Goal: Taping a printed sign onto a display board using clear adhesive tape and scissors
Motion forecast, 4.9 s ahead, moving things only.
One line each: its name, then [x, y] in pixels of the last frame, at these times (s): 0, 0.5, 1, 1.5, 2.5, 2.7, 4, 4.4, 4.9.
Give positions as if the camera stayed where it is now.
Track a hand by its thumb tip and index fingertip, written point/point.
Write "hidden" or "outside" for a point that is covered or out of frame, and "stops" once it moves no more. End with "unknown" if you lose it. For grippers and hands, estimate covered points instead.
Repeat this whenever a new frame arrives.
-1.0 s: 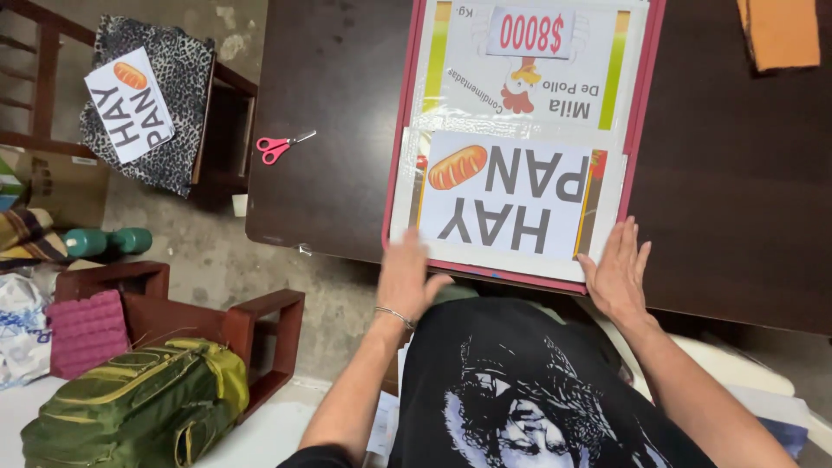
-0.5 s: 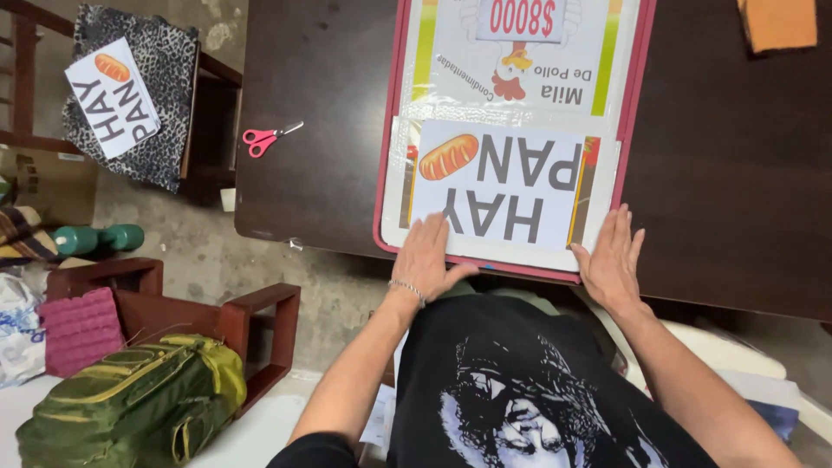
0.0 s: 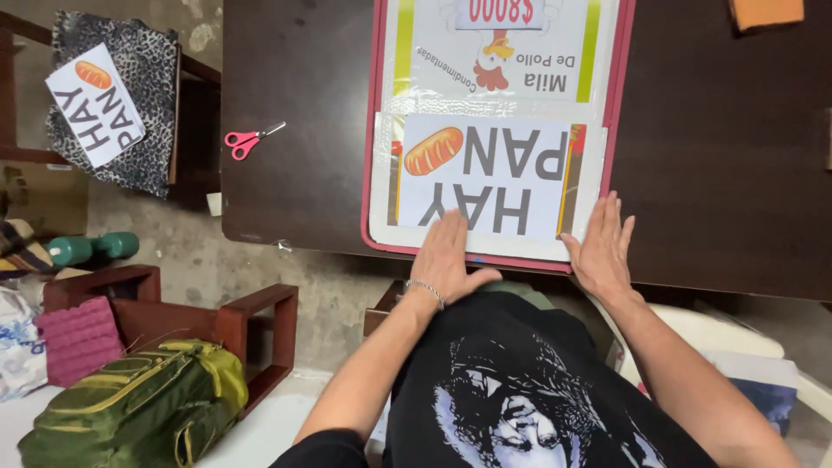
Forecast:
left hand: [499, 289]/[465, 227] [528, 302]/[499, 234] [552, 315]/[529, 241] [579, 322]/[558, 244] [562, 308]/[540, 238] [488, 273]/[442, 219] [474, 294]/[426, 239] [583, 329]/[583, 250] [446, 268]/[393, 222]
right hand: [562, 237]/[599, 202] [564, 238]/[599, 203] [586, 237]/[599, 201] stops

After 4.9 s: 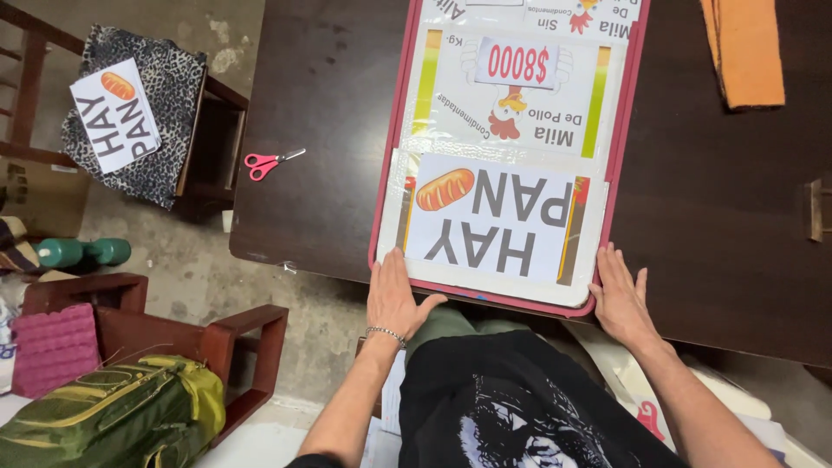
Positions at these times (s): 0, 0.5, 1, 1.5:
left hand: [449, 301]/[400, 252] [440, 302]/[402, 245] [539, 347]/[537, 273] [592, 368]/[586, 288]

